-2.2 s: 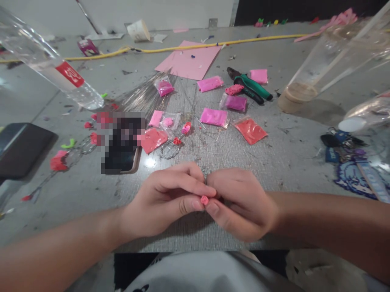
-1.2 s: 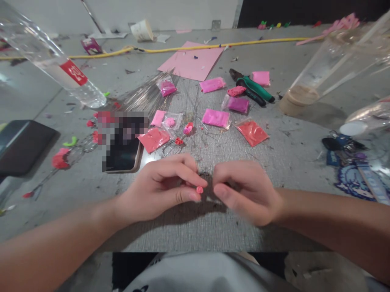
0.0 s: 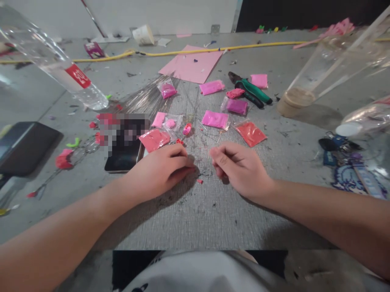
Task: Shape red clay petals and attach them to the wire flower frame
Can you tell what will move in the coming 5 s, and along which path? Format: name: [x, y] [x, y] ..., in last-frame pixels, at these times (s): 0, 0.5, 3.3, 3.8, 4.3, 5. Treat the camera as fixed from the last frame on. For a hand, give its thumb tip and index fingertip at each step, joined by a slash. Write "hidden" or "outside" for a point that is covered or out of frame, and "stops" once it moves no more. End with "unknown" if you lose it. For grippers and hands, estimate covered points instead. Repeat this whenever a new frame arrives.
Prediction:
right hand: [210, 151]/[214, 166] [201, 173]/[197, 172] [202, 164]/[198, 162] [204, 161]/[203, 157] stops

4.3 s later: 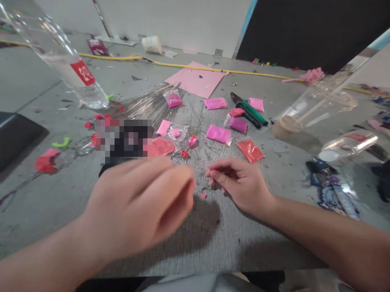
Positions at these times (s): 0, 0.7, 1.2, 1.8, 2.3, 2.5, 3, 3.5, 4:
wire flower frame with red and pink clay flowers: [185, 154] [185, 154] [194, 154] [210, 168] [206, 169] [206, 170] [207, 168] [211, 173] [204, 165]
left hand: [157, 213]/[163, 202] [184, 163]/[178, 153] [193, 159]/[182, 162] [210, 177]/[203, 179] [207, 169]/[203, 172] [206, 168]/[200, 176] [205, 167]/[199, 176] [213, 173]/[206, 180] [203, 166]/[197, 172]
right hand: [211, 173]/[210, 171] [213, 173]/[209, 170] [213, 172]/[208, 169] [216, 166]/[209, 165] [215, 169]/[211, 173] [214, 172]/[211, 170] [216, 171]/[213, 169] [218, 173]/[217, 172] [222, 166]/[218, 171]

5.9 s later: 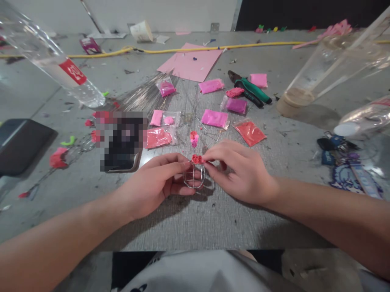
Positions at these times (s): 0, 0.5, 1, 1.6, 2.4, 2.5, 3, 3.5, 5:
wire flower frame with red and pink clay flowers: [196, 161] [196, 163] [196, 165] [197, 170] [196, 167] [195, 166] [199, 163] stops
small red clay rosette: [202, 161] [202, 163] [202, 165] [202, 170] [200, 167] [200, 167] [204, 162] stops
left hand: [191, 166]/[190, 171] [191, 166]/[190, 171] [196, 165]/[190, 174] [196, 170]/[191, 179] [195, 169]/[185, 177] [196, 167]/[183, 176] [201, 169]/[194, 173] [204, 170]/[196, 173] [201, 170]/[197, 176]
right hand: [207, 164]/[204, 164] [210, 165]/[205, 163] [204, 164]/[207, 160] [202, 171]/[206, 162] [202, 171]/[201, 168] [201, 174]/[201, 166] [203, 167]/[204, 163] [206, 171]/[209, 162] [208, 173]/[207, 167]

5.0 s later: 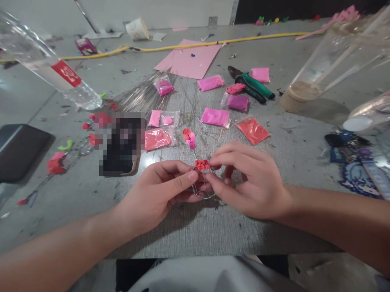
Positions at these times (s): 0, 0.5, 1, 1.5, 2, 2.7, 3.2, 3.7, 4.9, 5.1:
wire flower frame with red and pink clay flowers: [201, 167] [202, 172] [206, 176] [200, 169] [199, 173] [196, 171] [190, 161] stops
small red clay rosette: [207, 167] [206, 172] [208, 175] [200, 168] [202, 172] [199, 170] hidden hidden hidden hidden
zip bag of coral-red clay: [158, 140] [158, 140] [158, 140] [158, 140] [158, 140] [158, 140] [163, 145] [165, 144] [181, 145] [178, 185]
left hand: [202, 174]/[198, 179] [205, 175]/[199, 182] [204, 178]/[200, 185] [202, 171]/[201, 174] [201, 174]/[203, 181] [196, 172]/[197, 176] [171, 148]/[173, 141] [167, 149]/[174, 140] [167, 145]/[173, 135] [173, 162]/[177, 152]
right hand: [210, 176]/[209, 170] [209, 168]/[210, 175] [207, 172]/[213, 179] [219, 155]/[219, 160] [218, 182]/[206, 181] [216, 165]/[210, 158] [210, 147]/[226, 161] [216, 142]/[222, 152] [225, 134]/[221, 126] [200, 180]/[191, 166]

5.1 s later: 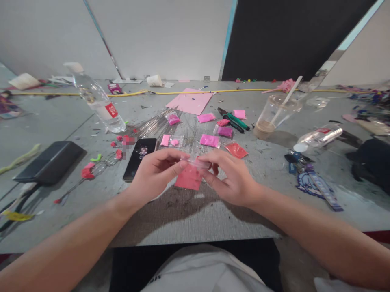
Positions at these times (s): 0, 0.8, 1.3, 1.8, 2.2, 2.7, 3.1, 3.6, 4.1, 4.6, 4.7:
zip bag of coral-red clay: [190, 175] [193, 174] [192, 178] [193, 183] [194, 184] [193, 185] [192, 181] [190, 177] stops
left hand: [187, 163]/[188, 159] [197, 177]/[199, 177] [201, 182]/[196, 186] [201, 177]/[193, 185] [199, 175]/[198, 185] [198, 172]/[199, 185] [204, 182]/[199, 184] [202, 183]/[195, 180] [202, 183]/[194, 173] [203, 184]/[194, 178] [203, 185]/[194, 178]
right hand: [202, 173]/[197, 164] [202, 180]/[198, 175] [201, 183]/[201, 180] [201, 190]/[198, 176] [203, 187]/[205, 182] [202, 190]/[204, 183] [200, 191]/[205, 179] [202, 188]/[199, 183] [201, 185]/[202, 181] [203, 185]/[205, 185] [203, 185]/[205, 186]

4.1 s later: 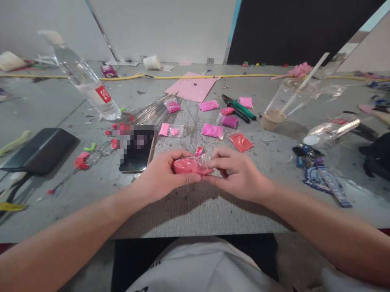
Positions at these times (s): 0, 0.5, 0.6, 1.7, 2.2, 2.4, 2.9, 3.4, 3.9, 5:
zip bag of coral-red clay: [191, 166] [190, 167] [191, 167] [191, 168] [192, 169] [191, 168] [191, 167] [190, 163] [189, 162] [183, 153]
lump of coral-red clay: [208, 171] [208, 172] [208, 172] [215, 174] [220, 172] [216, 171] [222, 165] [227, 155] [231, 146] [224, 151]
left hand: [203, 177]/[195, 165] [205, 178]/[195, 170] [205, 179]/[195, 171] [205, 181]/[192, 177] [205, 181]/[190, 177] [204, 180]/[191, 176] [204, 178]/[192, 175] [200, 170]/[194, 165] [197, 167]/[192, 164] [192, 152]/[184, 157]
right hand: [203, 178]/[204, 174] [204, 179]/[206, 178] [204, 178]/[206, 179] [205, 186]/[207, 182] [206, 189]/[217, 180] [207, 186]/[209, 178] [208, 185]/[221, 173] [220, 145]/[233, 155] [227, 136]/[233, 153] [216, 154]/[226, 155]

